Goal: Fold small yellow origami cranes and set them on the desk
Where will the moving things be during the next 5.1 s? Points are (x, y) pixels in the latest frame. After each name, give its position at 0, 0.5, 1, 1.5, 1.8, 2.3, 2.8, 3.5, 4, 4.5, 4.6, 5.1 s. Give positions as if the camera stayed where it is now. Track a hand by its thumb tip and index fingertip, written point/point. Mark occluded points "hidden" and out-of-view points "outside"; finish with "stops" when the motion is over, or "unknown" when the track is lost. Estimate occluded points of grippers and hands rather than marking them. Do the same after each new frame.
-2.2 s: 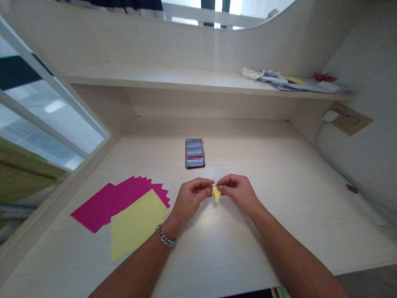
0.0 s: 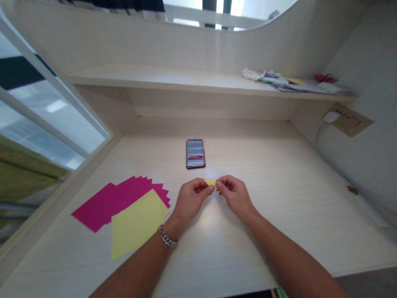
yellow origami crane: (212, 184) (212, 182) (211, 180) (212, 180) (212, 179) (213, 179) (213, 179) (214, 180) (213, 185) (215, 187) (214, 187) (215, 193)
left hand: (215, 188)/(213, 189) (214, 187)/(214, 183) (214, 188)/(213, 183) (213, 187)/(214, 183) (212, 186)/(212, 183) (213, 185)/(211, 183) (212, 185)/(211, 181) (213, 186)/(213, 181) (212, 185)/(212, 183) (214, 186)/(213, 185) (214, 186)/(212, 185) (214, 189)/(210, 185)

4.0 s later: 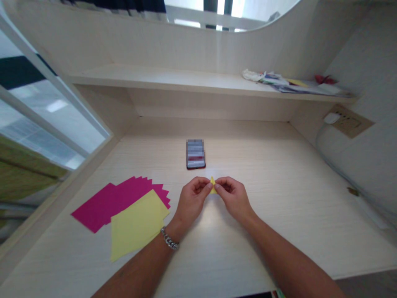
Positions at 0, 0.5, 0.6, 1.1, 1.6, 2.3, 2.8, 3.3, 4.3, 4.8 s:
yellow origami crane: (213, 186) (215, 188) (215, 188) (215, 194) (217, 196) (211, 191) (213, 191) (212, 196) (212, 192) (212, 191)

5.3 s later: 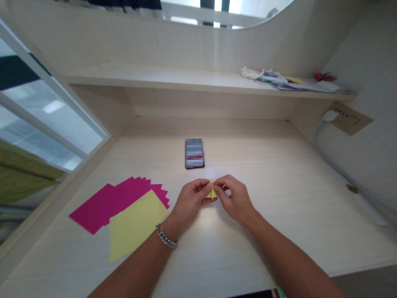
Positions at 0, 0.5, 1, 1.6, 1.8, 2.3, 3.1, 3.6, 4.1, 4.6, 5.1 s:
yellow origami crane: (212, 192) (212, 192) (210, 191) (210, 191) (211, 190) (213, 192) (212, 184) (212, 184) (213, 183) (214, 190) (213, 185)
left hand: (214, 186)/(215, 186) (214, 187)/(214, 187) (213, 187)/(213, 188) (214, 186)/(212, 189) (213, 186)/(213, 185) (213, 189)/(209, 186) (210, 183)/(209, 183) (212, 186)/(208, 184) (211, 185)/(207, 182) (212, 187)/(211, 190) (212, 184)/(211, 193)
right hand: (217, 188)/(214, 188) (217, 188)/(215, 189) (216, 189)/(211, 189) (214, 188)/(213, 190) (215, 187)/(214, 189) (215, 186)/(214, 191) (217, 185)/(216, 185) (217, 186)/(217, 182) (217, 185)/(218, 181) (216, 192)/(217, 196) (217, 183)/(218, 189)

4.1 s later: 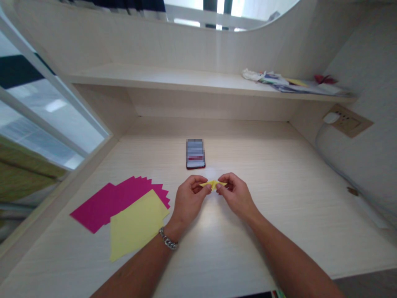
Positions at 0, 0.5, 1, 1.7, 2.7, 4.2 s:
yellow origami crane: (213, 184) (215, 190) (214, 186) (214, 182) (214, 180) (234, 162)
left hand: (212, 186)/(207, 182) (212, 188)/(212, 190) (213, 184)/(212, 193) (207, 182)/(209, 188) (203, 179)/(203, 184) (210, 182)/(209, 189)
right hand: (218, 185)/(219, 182) (217, 192)/(217, 197) (218, 183)/(219, 190) (223, 180)/(221, 186) (224, 177)/(225, 181) (239, 166)/(238, 166)

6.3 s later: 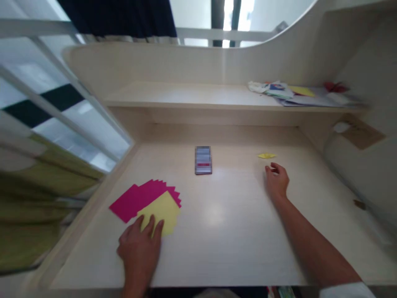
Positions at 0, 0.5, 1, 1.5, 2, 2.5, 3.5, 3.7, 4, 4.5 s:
yellow square paper sheet: (163, 213) (160, 217) (173, 213) (216, 196) (216, 199) (217, 199) (211, 193) (212, 195) (215, 193) (218, 195)
right hand: (267, 168)/(270, 164) (196, 221)/(194, 220) (183, 209)/(185, 208) (227, 194)/(230, 193) (232, 193)/(228, 190) (229, 195)/(225, 192) (222, 204)/(220, 197) (223, 207)/(221, 201) (223, 192)/(222, 190) (225, 192)/(223, 188)

